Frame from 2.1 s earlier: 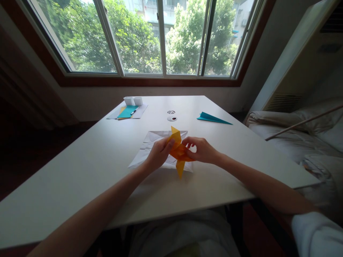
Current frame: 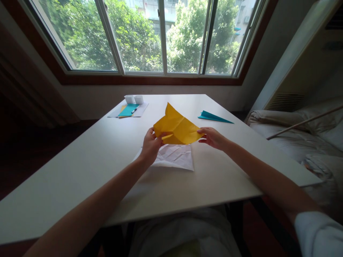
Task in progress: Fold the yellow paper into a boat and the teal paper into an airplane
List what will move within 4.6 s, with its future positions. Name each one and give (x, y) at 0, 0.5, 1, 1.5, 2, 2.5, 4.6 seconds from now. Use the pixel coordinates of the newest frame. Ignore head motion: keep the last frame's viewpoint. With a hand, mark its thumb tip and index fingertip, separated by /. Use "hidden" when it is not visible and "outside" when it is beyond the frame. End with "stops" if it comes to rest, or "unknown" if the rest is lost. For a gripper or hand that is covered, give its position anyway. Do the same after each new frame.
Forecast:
yellow paper: (176, 128) (188, 146) (190, 145) (189, 146) (186, 135) (179, 141) (173, 146)
left hand: (169, 133)/(162, 128) (178, 140)/(171, 132) (182, 156)/(184, 158) (179, 153)/(181, 155) (162, 135)/(162, 134) (154, 132)/(156, 130) (169, 168)/(171, 145)
right hand: (196, 131)/(195, 132) (194, 138)/(189, 138) (194, 133)/(191, 134) (194, 135)/(191, 136) (199, 134)/(195, 134) (199, 134)/(197, 137) (216, 119)/(217, 119)

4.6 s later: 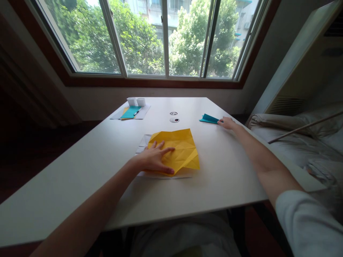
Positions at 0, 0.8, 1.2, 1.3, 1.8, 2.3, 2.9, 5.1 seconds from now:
yellow paper: (176, 151) (160, 147) stops
teal folded paper: (212, 119) (184, 125) (195, 123) (198, 120) (194, 119) (183, 123) (172, 123) (174, 144)
left hand: (171, 173)/(173, 149) (190, 152)/(188, 147) (193, 153)/(189, 145) (192, 151)/(188, 146) (188, 148)/(184, 145) (171, 136)/(164, 128) (168, 133)/(155, 123) unknown
right hand: (218, 123)/(219, 123) (193, 133)/(191, 136) (192, 141)/(191, 134) (192, 141)/(192, 134) (191, 140)/(190, 136) (188, 142)/(188, 137) (191, 143)/(195, 124) (186, 161)/(182, 159)

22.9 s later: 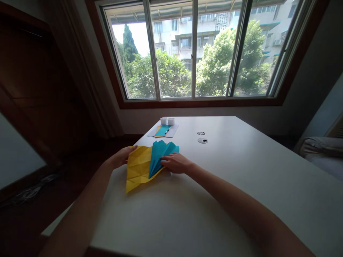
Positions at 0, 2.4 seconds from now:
yellow paper: (140, 168) (136, 152)
left hand: (139, 147)/(139, 150) (151, 164)/(150, 157)

